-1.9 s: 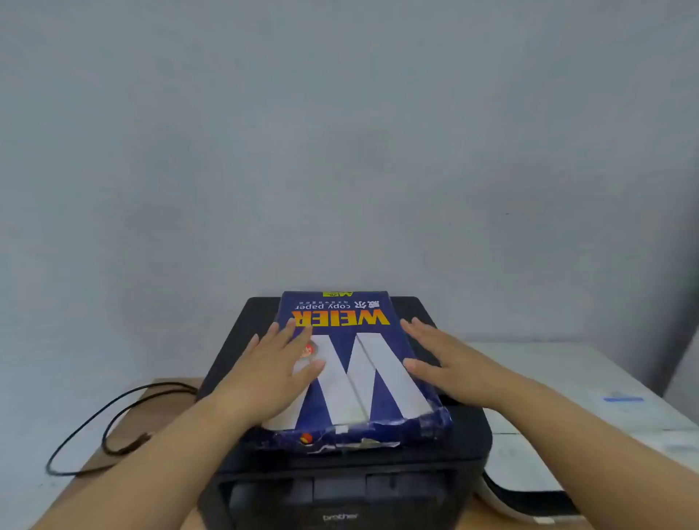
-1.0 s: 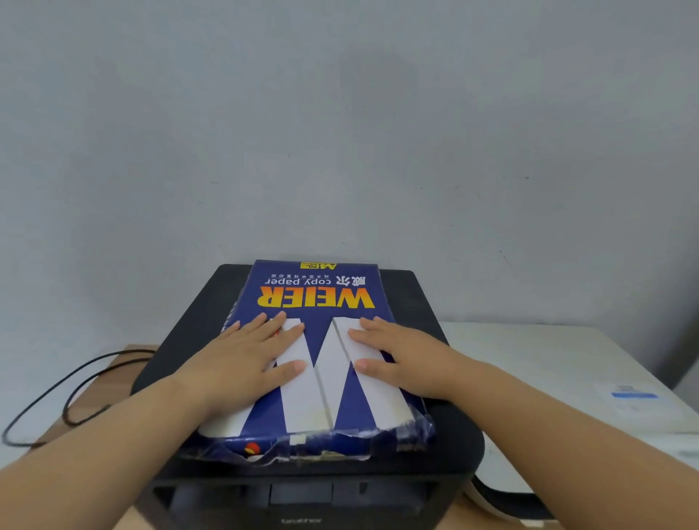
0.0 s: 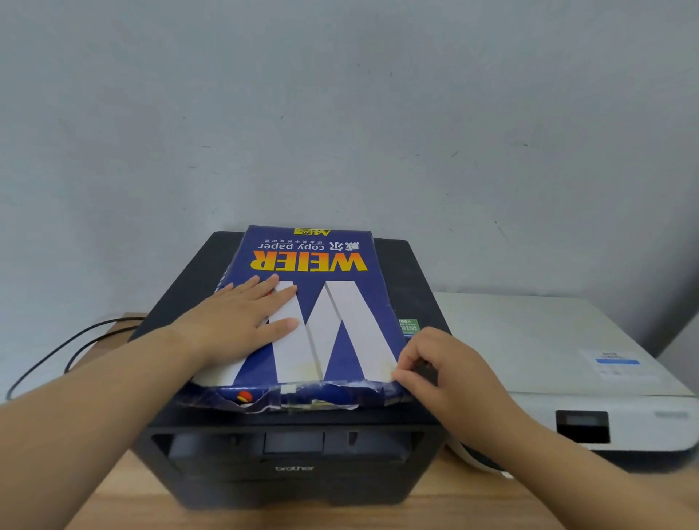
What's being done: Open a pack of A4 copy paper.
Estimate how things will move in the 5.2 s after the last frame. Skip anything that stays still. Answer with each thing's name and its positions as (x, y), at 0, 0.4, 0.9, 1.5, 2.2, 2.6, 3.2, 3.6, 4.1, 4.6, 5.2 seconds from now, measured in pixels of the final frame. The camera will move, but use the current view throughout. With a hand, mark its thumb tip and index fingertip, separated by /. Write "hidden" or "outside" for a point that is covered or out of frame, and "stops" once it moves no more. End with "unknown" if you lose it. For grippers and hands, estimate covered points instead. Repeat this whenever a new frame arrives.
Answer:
left hand: (295, 320)/(300, 279) (299, 320)/(298, 280) (294, 319)/(298, 281) (293, 321)/(296, 282) (293, 319)/(296, 282) (294, 320)/(297, 282) (275, 330)/(294, 282) (275, 308)/(290, 283) stops
right hand: (384, 368)/(399, 381) (402, 417)/(415, 431) (308, 340)/(302, 338) (307, 358)/(318, 364) (301, 368)/(308, 370) (298, 423)/(301, 412) (226, 365)/(219, 357) (254, 392)/(244, 386) (233, 382)/(234, 380) (198, 355)/(189, 360) (162, 447)/(179, 471)

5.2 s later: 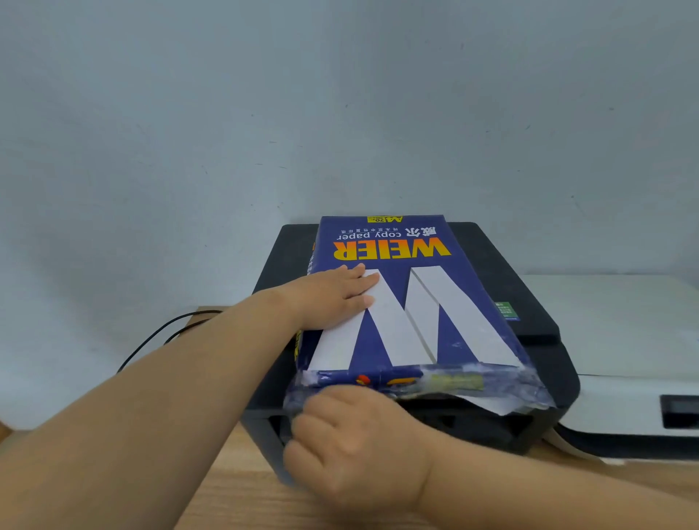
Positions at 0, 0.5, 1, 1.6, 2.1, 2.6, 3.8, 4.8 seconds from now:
blue WEIER copy paper pack: (399, 295) (406, 295) (406, 298) (420, 305) (429, 319) (418, 320) (414, 316) (436, 402)
stack of white paper sheets: hidden hidden hidden hidden hidden hidden (406, 346) (401, 410)
left hand: (370, 297)/(378, 272) (371, 297)/(379, 272) (371, 297)/(377, 271) (403, 312)/(404, 308) (377, 359)/(403, 320) (356, 352)/(406, 316) (387, 356)/(372, 351) (262, 418)/(268, 459)
right hand: (300, 427)/(317, 449) (322, 455)/(321, 467) (401, 434)/(398, 441) (449, 424)/(446, 389) (481, 405)/(458, 366) (432, 363)/(422, 341) (466, 360)/(465, 361) (488, 415)/(479, 419)

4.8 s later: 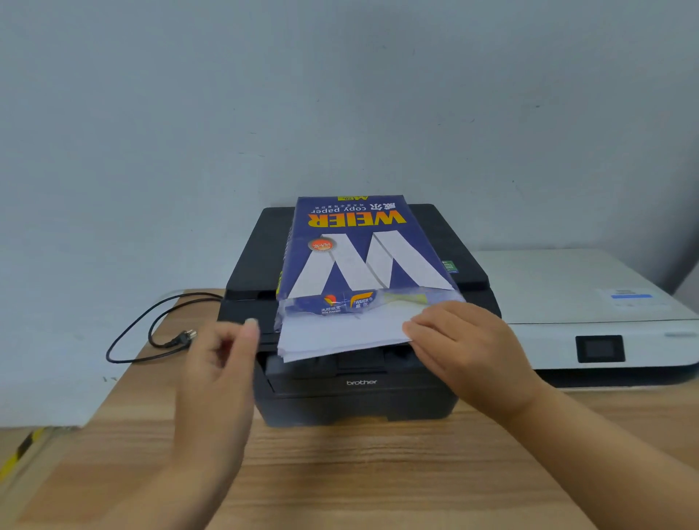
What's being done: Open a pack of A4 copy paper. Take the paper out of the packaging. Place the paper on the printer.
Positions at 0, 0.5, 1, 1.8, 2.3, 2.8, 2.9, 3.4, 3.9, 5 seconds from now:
stack of white paper sheets: (358, 326) (373, 366) (385, 369) (399, 403) (443, 520) outside outside (647, 257) (591, 264) (568, 285)
left hand: (253, 318)/(258, 346) (321, 360)/(343, 373) (320, 377)/(336, 384) (329, 440)/(341, 421) outside outside/(514, 529) outside/(583, 486) (589, 280)/(585, 267) (563, 273)/(557, 268) (543, 294)/(491, 279)
right hand: (420, 323)/(414, 327) (432, 418)/(426, 412) (475, 322)/(433, 366) (481, 415)/(460, 399) outside outside outside outside/(698, 262) (637, 273)/(621, 265) (607, 294)/(625, 276)

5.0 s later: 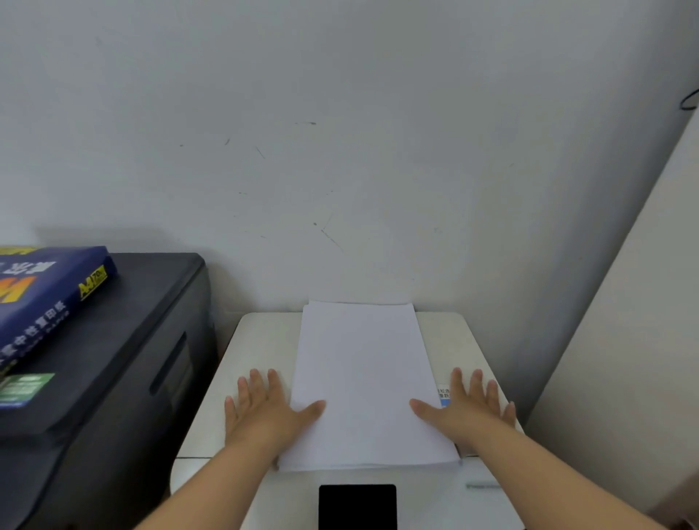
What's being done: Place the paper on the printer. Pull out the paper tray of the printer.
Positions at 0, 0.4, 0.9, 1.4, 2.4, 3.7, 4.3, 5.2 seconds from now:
left hand: (319, 396)/(267, 364) (311, 385)/(268, 362) outside outside outside outside outside outside
right hand: (412, 398)/(459, 364) (413, 397)/(458, 366) outside outside outside outside outside outside

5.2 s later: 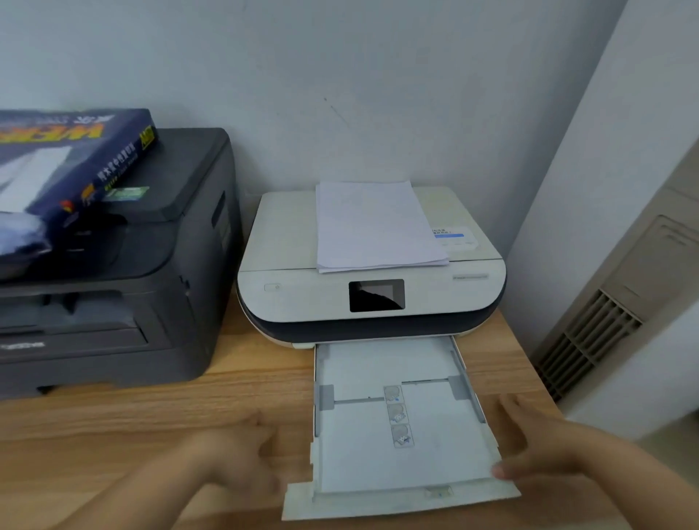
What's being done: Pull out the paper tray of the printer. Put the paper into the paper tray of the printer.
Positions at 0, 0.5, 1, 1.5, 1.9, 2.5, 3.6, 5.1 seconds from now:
stack of white paper sheets: (374, 224) (374, 224) (377, 224) (383, 251) (385, 260) (398, 303) outside (411, 454)
white printer paper tray: (398, 417) (386, 351) stops
left hand: (291, 474)/(279, 410) (309, 245)/(310, 254) (319, 242)/(326, 252) (324, 285)/(333, 282) (336, 274)/(344, 281) (333, 335)/(347, 334) (290, 488)/(267, 441) (289, 489)/(268, 443)
right hand: (490, 474)/(497, 395) (456, 247)/(456, 253) (449, 245)/(443, 244) (459, 282)/(442, 280) (436, 277)/(431, 282) (462, 336)/(449, 329) outside (501, 517)/(495, 520)

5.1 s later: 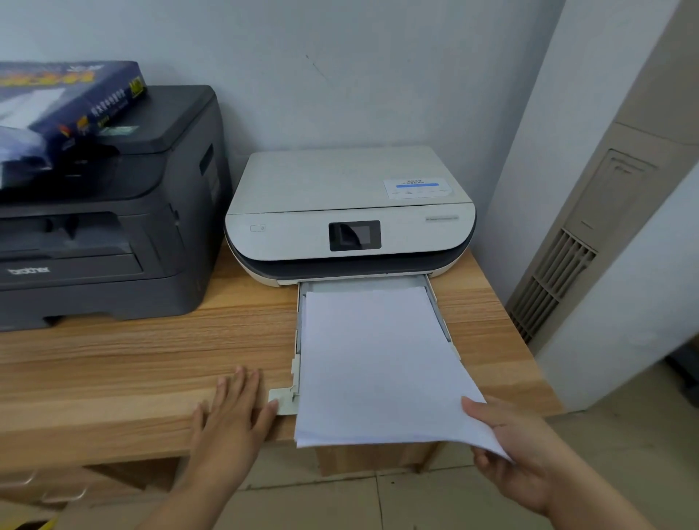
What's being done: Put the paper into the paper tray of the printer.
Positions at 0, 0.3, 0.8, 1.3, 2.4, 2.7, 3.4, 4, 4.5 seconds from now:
stack of white paper sheets: (380, 361) (378, 371) (381, 381) (383, 376) (375, 371) (376, 366) (394, 366) (383, 353) (376, 343)
left hand: (272, 392)/(254, 358) (272, 390)/(253, 357) (271, 391)/(253, 356) (318, 332)/(314, 304) (333, 333)/(314, 304) (335, 323)/(324, 299) (426, 304)/(418, 280) (371, 284)/(376, 275) (281, 384)/(271, 342)
right hand: (454, 401)/(448, 403) (449, 406)/(435, 404) (448, 419)/(437, 416) (441, 422)/(433, 414) (448, 417)/(438, 413) (433, 398)/(434, 401) (421, 392)/(429, 399) (436, 387)/(430, 384) (444, 353)/(429, 357)

